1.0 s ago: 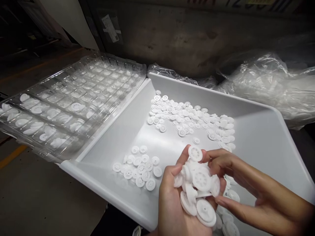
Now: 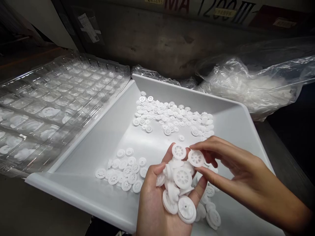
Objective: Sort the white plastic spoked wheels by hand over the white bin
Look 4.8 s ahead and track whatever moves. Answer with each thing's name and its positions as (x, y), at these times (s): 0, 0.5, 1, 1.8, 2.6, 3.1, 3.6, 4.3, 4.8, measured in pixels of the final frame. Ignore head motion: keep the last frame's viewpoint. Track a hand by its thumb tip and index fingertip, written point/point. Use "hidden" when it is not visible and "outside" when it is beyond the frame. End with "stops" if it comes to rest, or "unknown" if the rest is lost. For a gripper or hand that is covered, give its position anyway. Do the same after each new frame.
handful of white plastic wheels: (177, 185) (178, 185) (179, 186) (179, 187) (184, 189) (184, 192) (178, 188) (178, 189) (179, 191)
small white spoked wheel: (179, 151) (180, 152) (181, 152) (182, 153) (192, 156) (239, 149) hidden hidden hidden
white spoked wheel: (182, 178) (184, 177) (184, 177) (185, 178) (194, 184) (194, 185) (199, 179) (208, 168) (235, 158)
left hand: (167, 159)/(169, 146) (169, 159)/(172, 147) (170, 160)/(173, 147) (169, 160)/(174, 148) (180, 165)/(182, 152) (176, 164)/(180, 153) (172, 162)/(178, 148) (170, 165)/(173, 152) (172, 163)/(175, 151)
right hand: (197, 166)/(191, 150) (196, 170)/(190, 150) (196, 169)/(190, 151) (198, 168)/(190, 152) (190, 159)/(189, 159) (232, 130)/(235, 136) unknown

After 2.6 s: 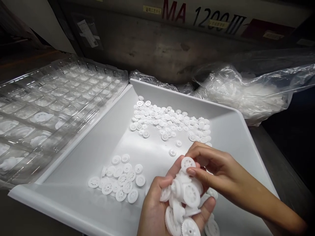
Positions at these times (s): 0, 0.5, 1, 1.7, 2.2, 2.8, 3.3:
handful of white plastic wheels: (181, 201) (181, 203) (174, 200) (175, 201) (175, 202) stops
small white spoked wheel: (188, 165) (235, 159) hidden hidden hidden hidden hidden
white spoked wheel: (191, 194) (191, 195) (196, 190) (204, 179) (231, 169) (217, 169) hidden
left hand: (177, 174)/(179, 160) (173, 173)/(177, 161) (169, 171)/(174, 156) (166, 174)/(170, 159) (169, 172)/(172, 159) (169, 169)/(175, 158) (169, 171)/(177, 158)
right hand: (186, 169)/(186, 168) (228, 140)/(231, 145) unknown

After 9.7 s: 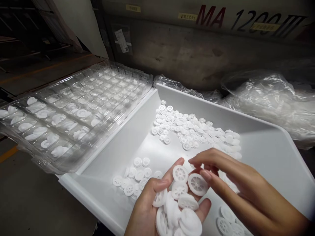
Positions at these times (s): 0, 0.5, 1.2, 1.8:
right hand: (202, 173)/(191, 169) (203, 160)/(188, 161) (195, 159)/(180, 169) (189, 165)/(185, 169)

